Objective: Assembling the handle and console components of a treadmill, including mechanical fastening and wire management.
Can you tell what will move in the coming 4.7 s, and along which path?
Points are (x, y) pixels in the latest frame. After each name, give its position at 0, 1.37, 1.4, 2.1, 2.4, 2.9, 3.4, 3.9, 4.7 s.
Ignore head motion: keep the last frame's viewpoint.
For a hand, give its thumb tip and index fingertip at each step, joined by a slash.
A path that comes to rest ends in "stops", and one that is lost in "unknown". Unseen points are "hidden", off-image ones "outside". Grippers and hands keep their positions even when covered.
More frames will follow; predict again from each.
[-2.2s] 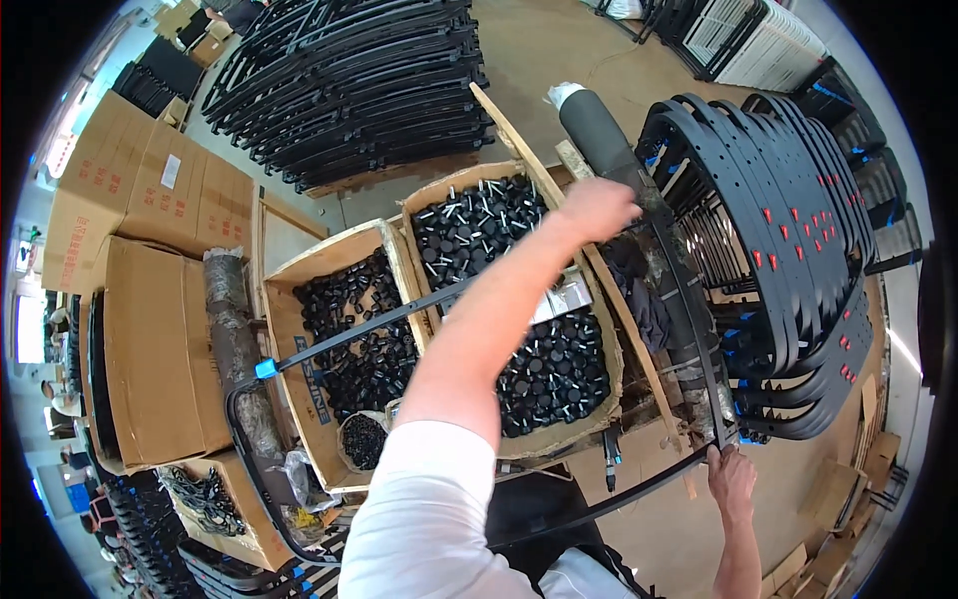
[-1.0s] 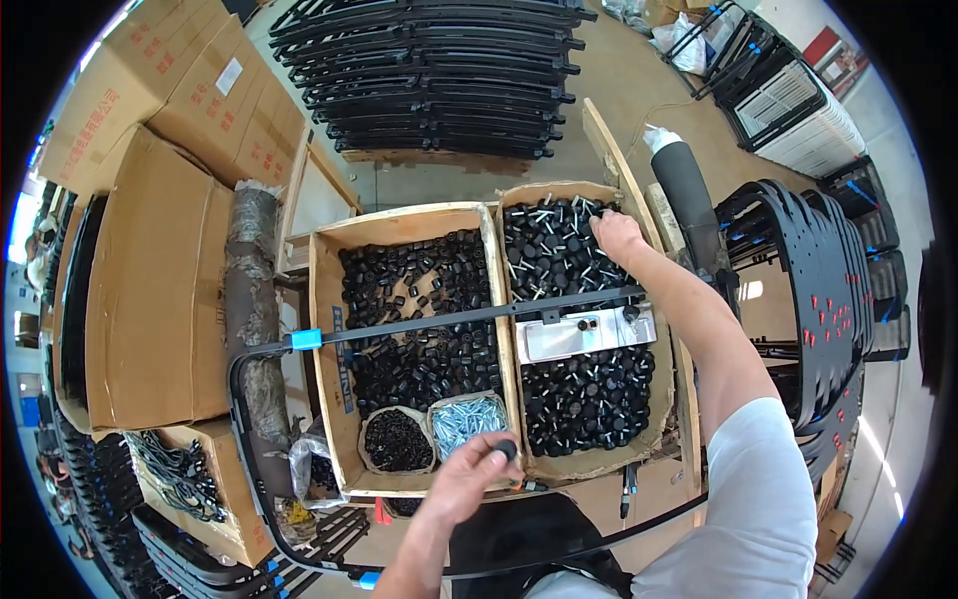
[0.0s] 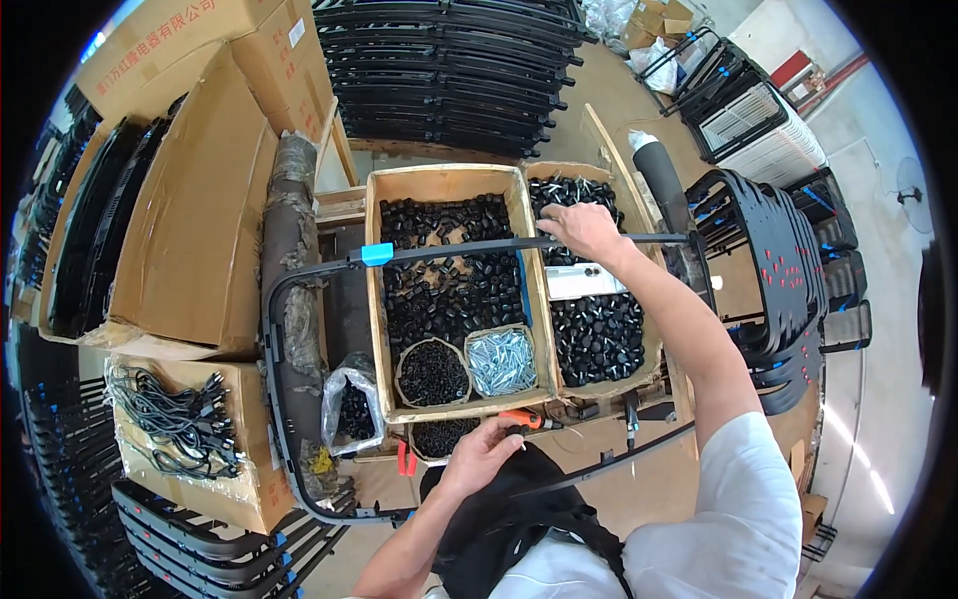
left hand: (519, 441)/(519, 425) (582, 493)/(589, 473) (585, 492)/(592, 472) (594, 480)/(598, 475) (599, 478)/(602, 467) (604, 482)/(607, 473) (596, 480)/(603, 468) (602, 476)/(599, 461) (611, 477)/(608, 457)
right hand: (547, 226)/(551, 218) (545, 229)/(545, 227) (547, 227)/(547, 224) (541, 223)/(562, 219) (535, 215)/(560, 211) (573, 225)/(570, 213) (571, 216)/(569, 209) (569, 224)/(564, 215) (576, 225)/(573, 217)

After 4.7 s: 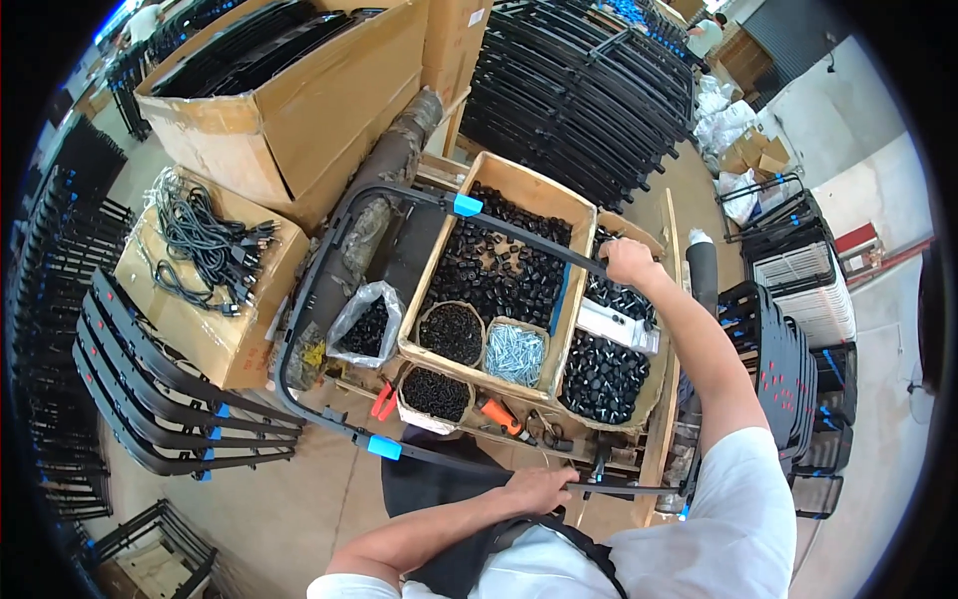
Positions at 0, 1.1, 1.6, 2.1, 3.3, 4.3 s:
black power cord: hidden hidden hidden hidden (230, 292) (423, 395)
left hand: (569, 498)/(572, 481) (563, 493)/(573, 473) (577, 490)/(561, 483) (434, 403)/(433, 376) (251, 347)/(259, 345) (419, 426)/(407, 421)
right hand: (622, 269)/(622, 262) (599, 252)/(608, 254) (601, 259)/(612, 251) (588, 312)/(600, 305) (582, 498)/(586, 489) (576, 488)/(581, 481)

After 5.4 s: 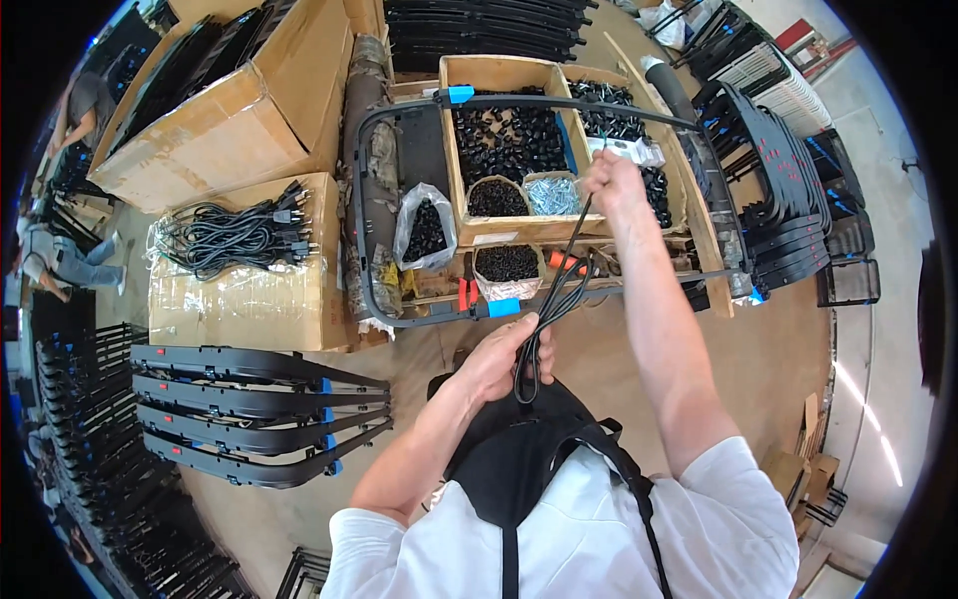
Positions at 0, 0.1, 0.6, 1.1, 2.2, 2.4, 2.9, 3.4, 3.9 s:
black power cord: (551, 307) (553, 309) (550, 344) (617, 361) (468, 363) (464, 362) (451, 371) (447, 363) (429, 356)
left hand: (533, 308)/(544, 334) (534, 319)/(543, 347) (518, 377)/(507, 377) (557, 354)/(564, 333) (432, 340)/(445, 338) (432, 338)/(447, 339) (431, 338)/(443, 344) (423, 340)/(433, 344) (447, 396)/(443, 384)
right hand: (600, 151)/(592, 153) (608, 141)/(600, 144) (633, 181)/(611, 188) (635, 358)/(614, 381) (467, 370)/(463, 377) (462, 367)/(460, 376) (451, 374)/(448, 384) (445, 374)/(440, 385) (425, 361)/(420, 371)

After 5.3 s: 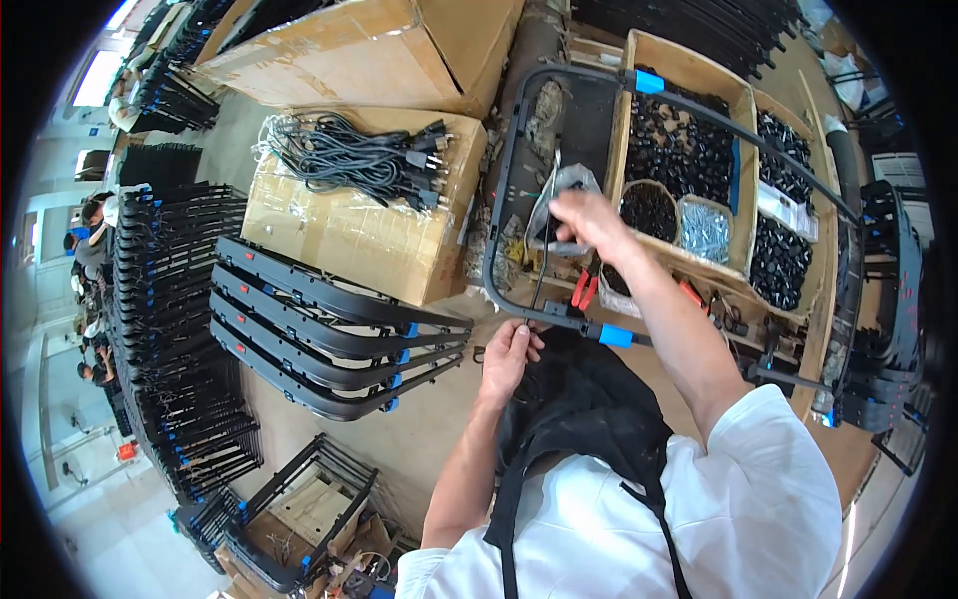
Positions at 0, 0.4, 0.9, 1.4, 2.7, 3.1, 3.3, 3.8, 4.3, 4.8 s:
black power cord: (536, 297) (531, 290) (537, 281) (544, 286) (534, 315) (530, 318) (519, 325) stops
small black strain relief clip: hidden hidden hidden (568, 199) (537, 311) (526, 319) (525, 320) (523, 322) stops
left hand: (524, 329)/(534, 326) (527, 326)/(536, 326) (534, 322)/(543, 323) (539, 320)/(549, 322) (534, 313)/(536, 320) (530, 325)/(535, 326) (529, 329)/(532, 325) (522, 329)/(526, 321) stops
right hand: (553, 201)/(552, 208) (520, 239)/(531, 254) (582, 214)/(583, 217) (574, 209)/(578, 204) (544, 311)/(538, 308) (544, 333)/(546, 314) (524, 333)/(517, 321) (533, 328)/(530, 318) (526, 335)/(517, 328) (524, 341)/(528, 333)

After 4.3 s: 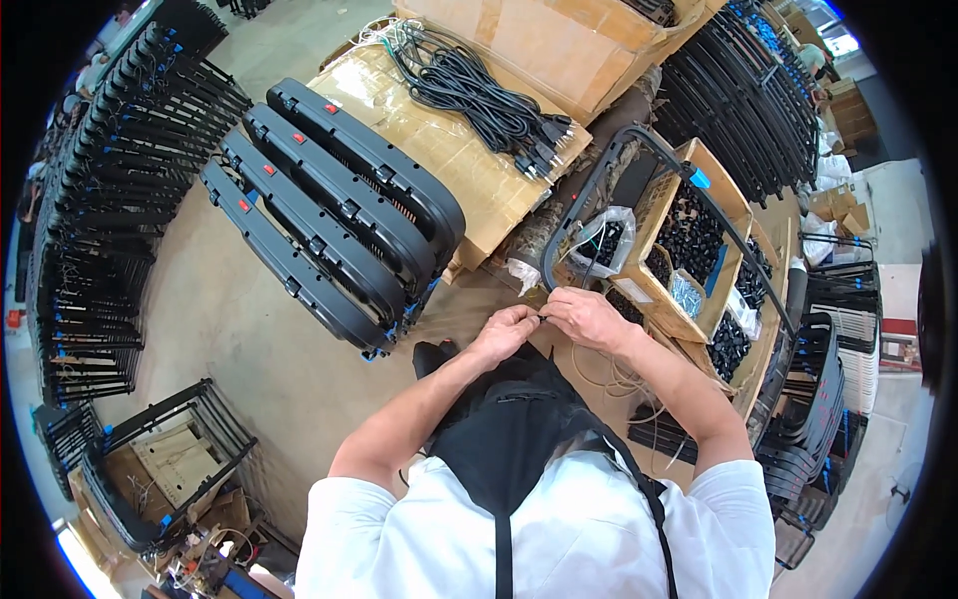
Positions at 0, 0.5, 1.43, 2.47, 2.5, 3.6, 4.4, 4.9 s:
black power cord: (539, 319) (536, 319) (544, 325) (552, 294) (550, 293) (512, 321) (533, 327) (639, 263)
small black strain relief clip: (542, 317) (535, 318) (536, 329) (546, 309) (545, 308) (558, 306) hidden hidden
red-handled pliers: hidden hidden (562, 344) (553, 355) (552, 354) (546, 336) (567, 343) (564, 306)
left hand: (536, 321)/(537, 327) (529, 327)/(528, 332) (533, 326)/(537, 335) (534, 311)/(540, 314) (533, 309)/(539, 312) (587, 277)/(572, 269) (584, 272)/(568, 266) (624, 126)/(618, 115)
right hand: (553, 322)/(547, 313) (543, 328)/(547, 324) (552, 350)/(550, 357) (537, 389)/(569, 341) (535, 386)/(569, 339) (515, 352)/(553, 324) (544, 354)/(550, 351) (550, 303)/(546, 306)

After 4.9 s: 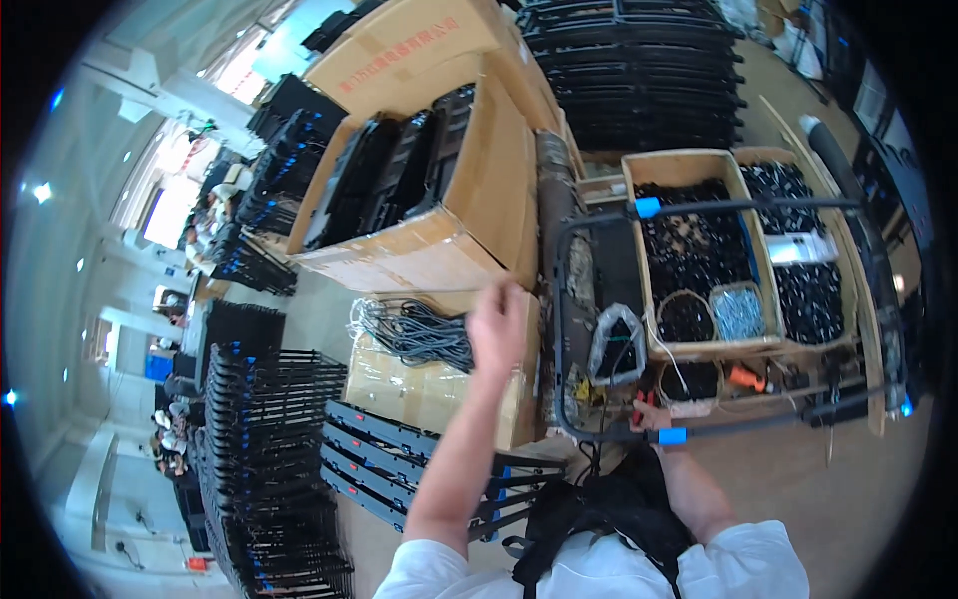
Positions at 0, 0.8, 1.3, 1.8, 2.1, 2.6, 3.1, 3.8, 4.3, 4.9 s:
black vented plastic cover: hidden (349, 160) (427, 171) (627, 286) (608, 324) (590, 310) stops
orange electric screwdriver: (747, 379) (747, 379) (747, 379) (747, 379) (747, 379) (747, 379) (747, 379) (775, 382) (789, 461) (785, 387)
left hand: (516, 287)/(510, 276) (319, 222)/(314, 218) (447, 272)/(434, 255) (545, 387)/(541, 367) (571, 398)/(557, 380) (625, 383)/(622, 372) (685, 400)/(703, 386) (700, 378)/(697, 387) (715, 371)/(713, 382) (678, 351)/(687, 359)
right hand: (637, 404)/(638, 406) (732, 466)/(735, 470) (556, 168)/(524, 213) (622, 285)/(624, 257) (602, 326)/(615, 301) (732, 319)/(731, 303) (745, 452)/(737, 457) (762, 377)/(759, 378) (769, 456)/(783, 443) (752, 399)/(765, 356)

